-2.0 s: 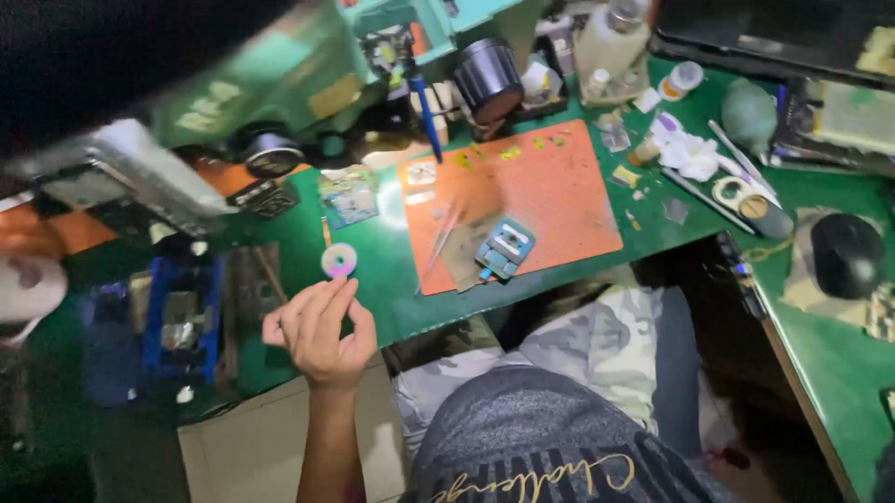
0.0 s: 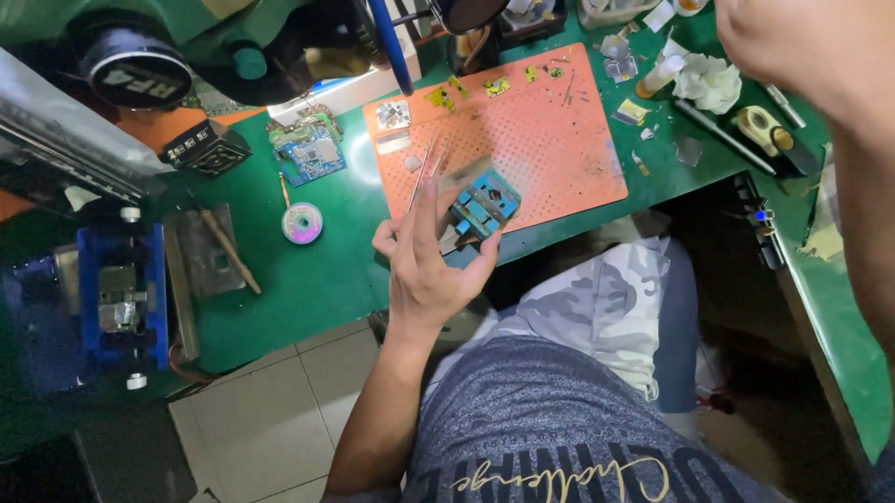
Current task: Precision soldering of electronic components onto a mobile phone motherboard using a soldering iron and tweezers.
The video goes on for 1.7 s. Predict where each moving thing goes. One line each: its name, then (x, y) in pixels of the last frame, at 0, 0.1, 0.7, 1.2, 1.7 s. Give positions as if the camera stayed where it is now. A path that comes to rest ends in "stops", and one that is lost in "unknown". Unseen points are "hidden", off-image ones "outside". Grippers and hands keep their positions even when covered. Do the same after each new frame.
purple toothbrush: hidden (638, 28) (532, 228) (533, 211) (536, 219)

